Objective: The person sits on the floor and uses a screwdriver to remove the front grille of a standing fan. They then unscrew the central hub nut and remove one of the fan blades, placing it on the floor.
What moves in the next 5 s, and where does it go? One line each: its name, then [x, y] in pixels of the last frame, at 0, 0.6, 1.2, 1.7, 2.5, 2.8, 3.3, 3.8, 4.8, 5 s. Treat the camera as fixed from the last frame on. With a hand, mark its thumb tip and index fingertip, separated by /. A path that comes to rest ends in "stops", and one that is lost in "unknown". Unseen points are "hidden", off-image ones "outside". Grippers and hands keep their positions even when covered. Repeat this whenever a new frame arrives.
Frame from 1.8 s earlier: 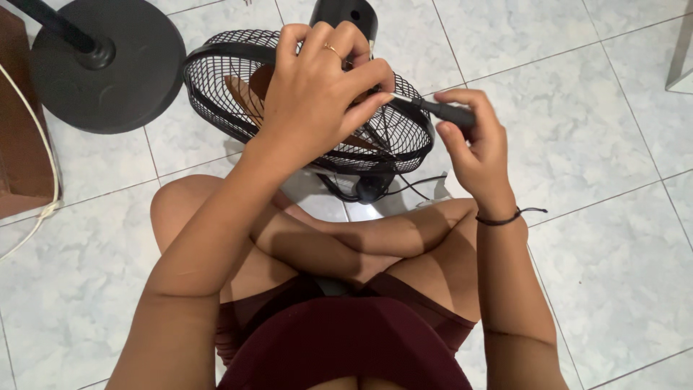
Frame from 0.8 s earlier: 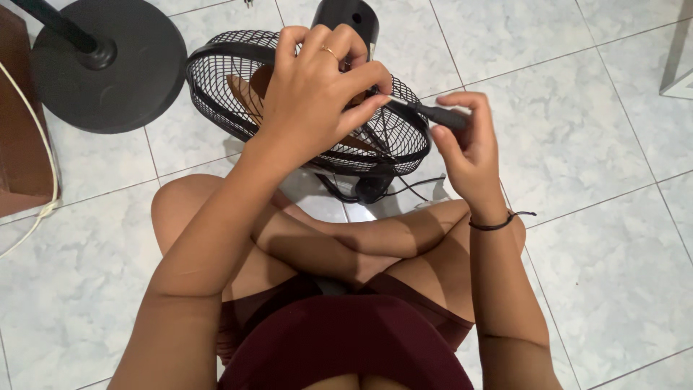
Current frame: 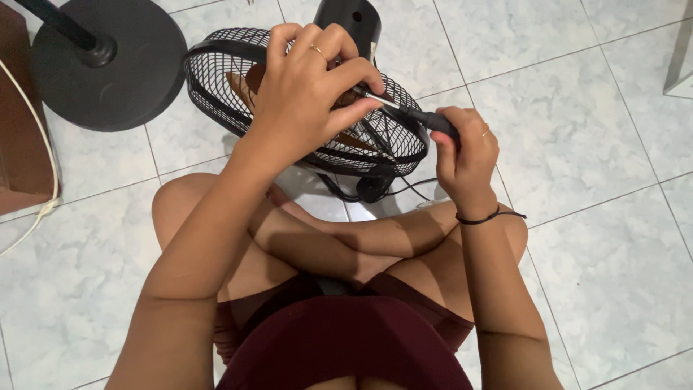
black-handled screwdriver: [418, 116] [415, 116] [414, 116] [419, 111] [451, 114] [419, 124] [437, 110] [452, 97] [416, 132] [422, 127]
round wire front grille: [305, 130] [305, 130] [305, 130] [305, 130] [305, 130] [301, 136] [309, 140] [322, 141] [336, 133] [350, 134]
left hand: [376, 105]/[366, 92] [365, 108]/[369, 90] [370, 107]/[372, 88] [376, 108]/[374, 91] [362, 125]/[353, 67] [349, 141]/[336, 66] [335, 105]/[332, 58] [316, 57]/[314, 46] [359, 41]/[344, 20] [363, 35]/[352, 17]
right hand: [431, 125]/[443, 111] [426, 126]/[438, 113] [426, 125]/[438, 110] [433, 118]/[443, 103] [429, 114]/[440, 95] [378, 128]/[397, 96] [402, 106]/[414, 94] [414, 96]/[420, 85] [400, 108]/[414, 87] [404, 100]/[422, 69]

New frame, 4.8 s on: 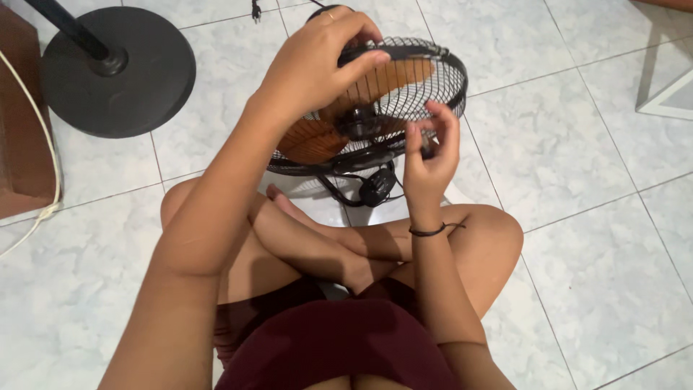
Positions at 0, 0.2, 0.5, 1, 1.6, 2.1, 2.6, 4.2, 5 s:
black-handled screwdriver: [428, 145] [434, 141] [432, 163] [455, 199] [529, 211] outside [553, 54] [382, 119] [378, 115]
round wire front grille: [355, 143] [368, 144] [364, 152] [368, 189] [429, 213] [550, 189] [522, 113] [477, 140] [477, 140]
black fan body with rear grille: [349, 85] [358, 84] [360, 91] [363, 89] [358, 87] hidden hidden [344, 73] [354, 74]
orange three-blade fan propeller: [357, 120] [357, 120] [357, 120] [357, 120] [357, 120] [357, 120] [357, 120] [357, 120] [342, 96]
left hand: [384, 61]/[370, 43] [388, 57]/[378, 41] [374, 78]/[369, 60] [354, 76]/[348, 50] [327, 43]/[327, 35] unknown
right hand: [414, 123]/[427, 105] [418, 116]/[435, 90] [410, 142]/[418, 127] [427, 173]/[436, 166] [490, 193]/[499, 185] [649, 164]/[659, 163] [538, 60]/[551, 57] [378, 131]/[381, 117] [376, 122]/[382, 111]

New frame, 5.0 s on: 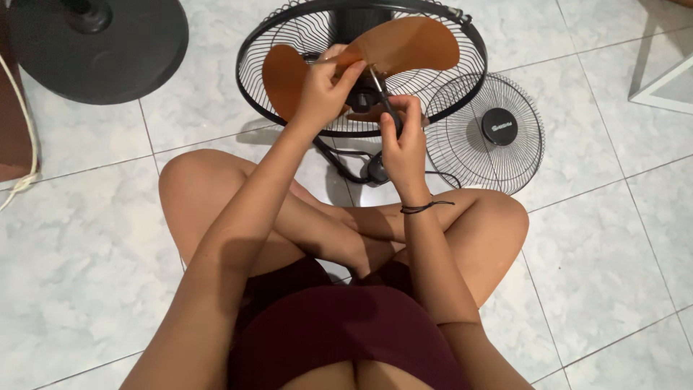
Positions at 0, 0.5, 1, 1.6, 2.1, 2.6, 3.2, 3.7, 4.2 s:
black-handled screwdriver: [388, 106] [388, 105] [391, 105] [388, 104] [392, 94] [386, 85] [389, 92] [380, 90] [389, 103]
right hand: [386, 114]/[392, 101] [389, 112]/[393, 105] [391, 114]/[394, 108] [385, 114]/[392, 103] [404, 103]/[398, 97] [393, 107]/[387, 100] [389, 103]/[396, 93] [383, 102]/[384, 101] [385, 112]/[398, 95]

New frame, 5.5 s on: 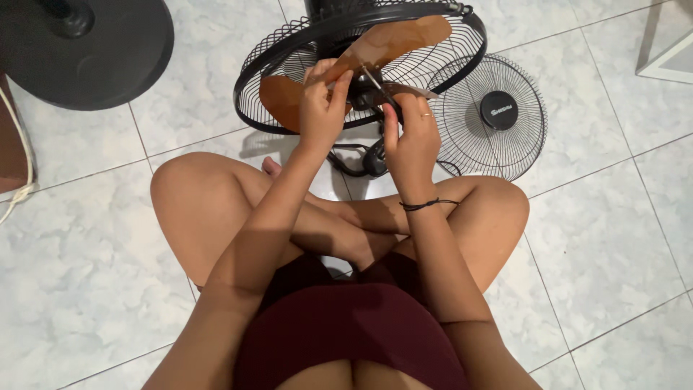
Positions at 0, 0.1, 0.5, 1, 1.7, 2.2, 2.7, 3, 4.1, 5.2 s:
black-handled screwdriver: [387, 97] [386, 97] [378, 103] [381, 98] [378, 93] [383, 94] [369, 122] [375, 127] [382, 116] [378, 115]
black fan body with rear grille: [355, 54] [356, 52] [355, 54] [357, 54] [353, 51] [341, 51] [339, 47] [341, 51] [350, 47] [350, 47]
left hand: [349, 72]/[350, 67] [348, 73]/[349, 66] [351, 75]/[353, 69] [349, 70]/[350, 65] [350, 70]/[347, 60] [359, 91]/[363, 66] [354, 84]/[362, 67] [353, 85]/[365, 71] [357, 77]/[356, 70] [352, 81]/[355, 68]
right hand: [386, 105]/[393, 102] [386, 104]/[394, 100] [388, 102]/[376, 109] [380, 106]/[386, 97] [386, 104]/[392, 90] [395, 100]/[398, 96] [364, 130]/[367, 121] [364, 137]/[367, 130] [384, 132]/[392, 118] [385, 138]/[387, 131]

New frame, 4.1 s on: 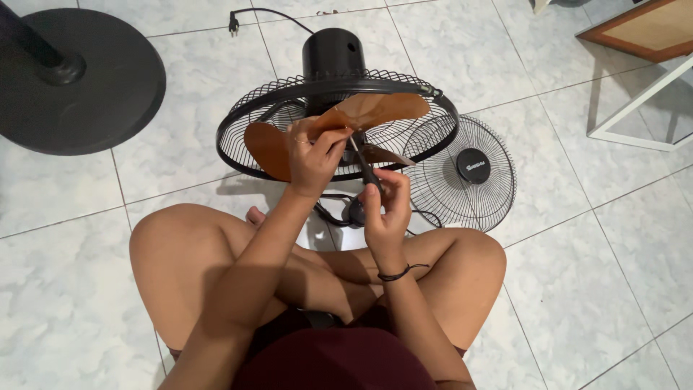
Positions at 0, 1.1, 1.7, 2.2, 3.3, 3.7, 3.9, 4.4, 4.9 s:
black-handled screwdriver: [367, 170] [365, 170] [423, 179] [359, 222] [366, 176] [363, 186] [364, 187] [374, 195] [391, 152]
black fan body with rear grille: [337, 106] [337, 106] [333, 105] [324, 116] [330, 103] [323, 97] [322, 93] [329, 93] [336, 91]
orange three-blade fan propeller: [342, 144] [344, 147] [345, 145] [344, 138] [344, 138] [344, 138] [344, 138] [340, 130] [347, 126]
left hand: [345, 135]/[345, 130] [341, 139]/[344, 128] [338, 147]/[326, 148] [336, 219]/[328, 218] [334, 218]/[329, 212] [333, 202]/[329, 203] [326, 171]/[322, 175] [312, 129]/[279, 122] [342, 118]/[339, 109]
right hand: [369, 185]/[377, 172] [371, 191]/[373, 185] [429, 196]/[447, 193] [367, 199]/[364, 207] [361, 174]/[371, 168] [359, 182]/[370, 176] [357, 185]/[370, 178] [391, 170]/[381, 179] [390, 156]/[390, 139]

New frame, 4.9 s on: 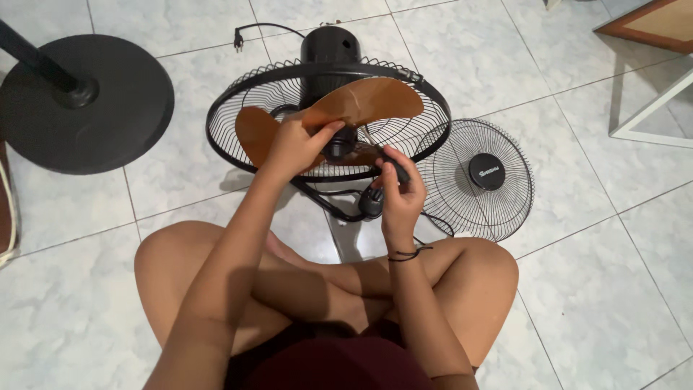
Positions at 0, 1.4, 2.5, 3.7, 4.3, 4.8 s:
black-handled screwdriver: [388, 160] [368, 155] [378, 148] [372, 156] [375, 154] [379, 155]
right hand: [387, 164]/[387, 147] [364, 163]/[366, 147] [384, 157]/[392, 143] [386, 167]/[383, 153] [375, 166]/[382, 162] [394, 165]/[383, 149]

